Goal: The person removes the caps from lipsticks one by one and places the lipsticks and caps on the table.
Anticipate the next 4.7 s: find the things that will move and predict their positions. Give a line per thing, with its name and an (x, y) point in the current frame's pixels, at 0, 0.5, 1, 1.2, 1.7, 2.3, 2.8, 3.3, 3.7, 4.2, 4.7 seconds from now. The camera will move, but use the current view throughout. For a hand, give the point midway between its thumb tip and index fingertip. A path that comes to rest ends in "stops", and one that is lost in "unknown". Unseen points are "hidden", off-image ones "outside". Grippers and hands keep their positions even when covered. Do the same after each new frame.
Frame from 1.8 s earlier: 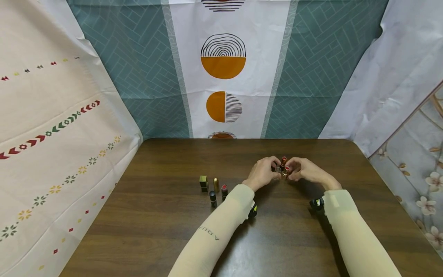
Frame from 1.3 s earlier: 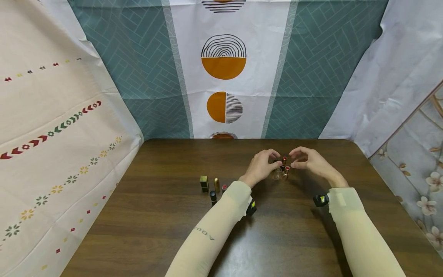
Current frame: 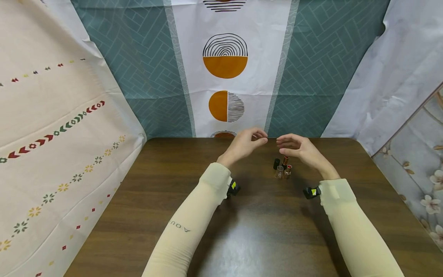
square black and gold lipstick cap: (206, 179) (206, 179) (206, 179) (206, 179) (206, 179) (206, 178) (207, 178) (206, 175) (206, 169) (212, 162) (218, 159)
square black and gold lipstick: (207, 186) (207, 186) (207, 186) (207, 186) (207, 186) (207, 186) (207, 186) (208, 182) (209, 175) (216, 167) (222, 163)
left hand: (265, 139) (249, 138) (232, 145) (226, 148) (214, 165) (208, 180) (207, 183) (205, 175) (206, 170) (211, 162) (216, 158)
right hand: (278, 145) (269, 146) (260, 150) (256, 152) (251, 155) (247, 159) (244, 161) (240, 163) (235, 165) (229, 168) (226, 164)

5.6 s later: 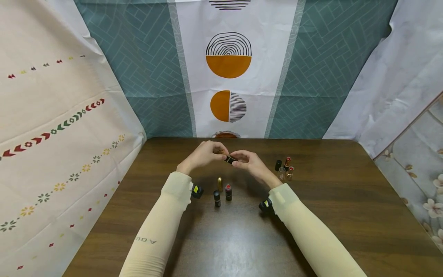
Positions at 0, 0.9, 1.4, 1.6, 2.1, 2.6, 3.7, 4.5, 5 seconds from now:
square black and gold lipstick cap: (226, 158) (234, 146) (242, 141) (244, 141) (247, 140) stops
square black and gold lipstick: (233, 161) (240, 147) (247, 142) (250, 142) (253, 141) (252, 141) (253, 140) stops
left hand: (225, 157) (233, 146) (239, 140) (241, 139) (243, 138) stops
right hand: (230, 159) (240, 146) (247, 140) (249, 139) (251, 139) (252, 139) (254, 138) stops

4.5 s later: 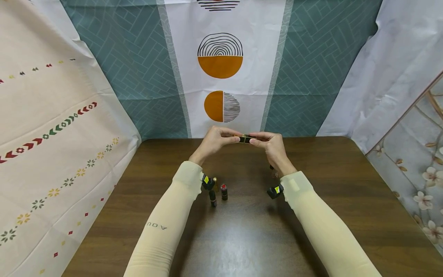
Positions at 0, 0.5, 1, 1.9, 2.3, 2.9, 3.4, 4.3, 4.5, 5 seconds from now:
square black and gold lipstick cap: (242, 138) (243, 139) (224, 133) (236, 135) (239, 135) (246, 138) (251, 142) (250, 150) (250, 153) (252, 159)
square black and gold lipstick: (248, 139) (249, 139) (253, 138) (261, 137) (260, 137) (262, 138) (266, 140) (262, 150) (261, 152) (260, 158)
left hand: (239, 138) (239, 138) (224, 132) (234, 134) (238, 135) (245, 137) (253, 141) (251, 151) (250, 154) (250, 160)

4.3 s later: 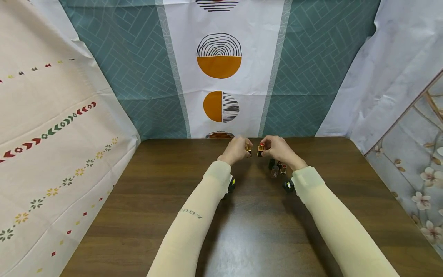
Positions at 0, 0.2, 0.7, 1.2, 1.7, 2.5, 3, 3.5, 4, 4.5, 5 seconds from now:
square black and gold lipstick cap: (248, 150) (249, 153) (251, 159) (252, 163) stops
square black and gold lipstick: (260, 150) (260, 152) (258, 157) (258, 161) stops
left hand: (250, 151) (249, 154) (249, 160) (249, 163) (249, 163) (251, 164) (252, 159) (248, 153) (241, 150) (232, 151) (225, 157)
right hand: (259, 150) (258, 153) (258, 159) (260, 161) (259, 163) (260, 163) (255, 157) (255, 150) (252, 145) (248, 146) (242, 150)

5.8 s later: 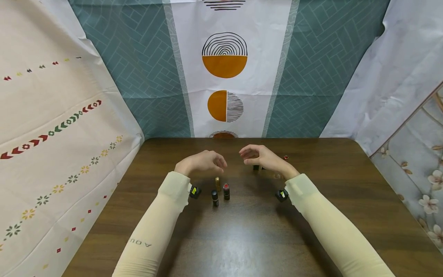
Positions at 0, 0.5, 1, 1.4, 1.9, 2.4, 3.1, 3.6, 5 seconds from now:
slim gold lipstick cap: (217, 181) (217, 181) (217, 180) (217, 177) (218, 167) (221, 164) (220, 161) (225, 152) (228, 142)
slim gold lipstick: (218, 187) (218, 187) (219, 187) (220, 186) (223, 175) (227, 170) (228, 164) (233, 154) (248, 144)
left hand: (222, 171) (219, 179) (219, 183) (218, 182) (220, 170) (221, 166) (221, 162) (227, 153) (230, 142)
right hand: (240, 158) (236, 163) (233, 168) (232, 169) (228, 171) (226, 169) (227, 163) (234, 152) (248, 143)

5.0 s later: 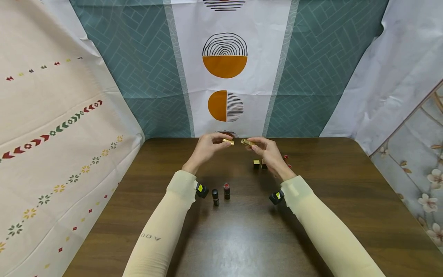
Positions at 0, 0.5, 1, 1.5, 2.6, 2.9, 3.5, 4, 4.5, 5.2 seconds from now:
slim gold lipstick cap: (228, 142) (237, 140) (243, 141) (246, 141) (256, 151) (258, 154) (259, 161) (259, 165) (259, 168) (261, 171)
slim gold lipstick: (248, 143) (255, 139) (258, 138) (262, 140) (269, 151) (269, 153) (269, 159) (269, 163) (268, 167) (268, 171)
left hand: (230, 142) (239, 139) (243, 140) (248, 141) (258, 154) (260, 157) (260, 162) (259, 168) (257, 170) (257, 172)
right hand: (248, 143) (254, 140) (257, 140) (260, 141) (266, 152) (266, 154) (266, 161) (264, 166) (265, 170) (265, 174)

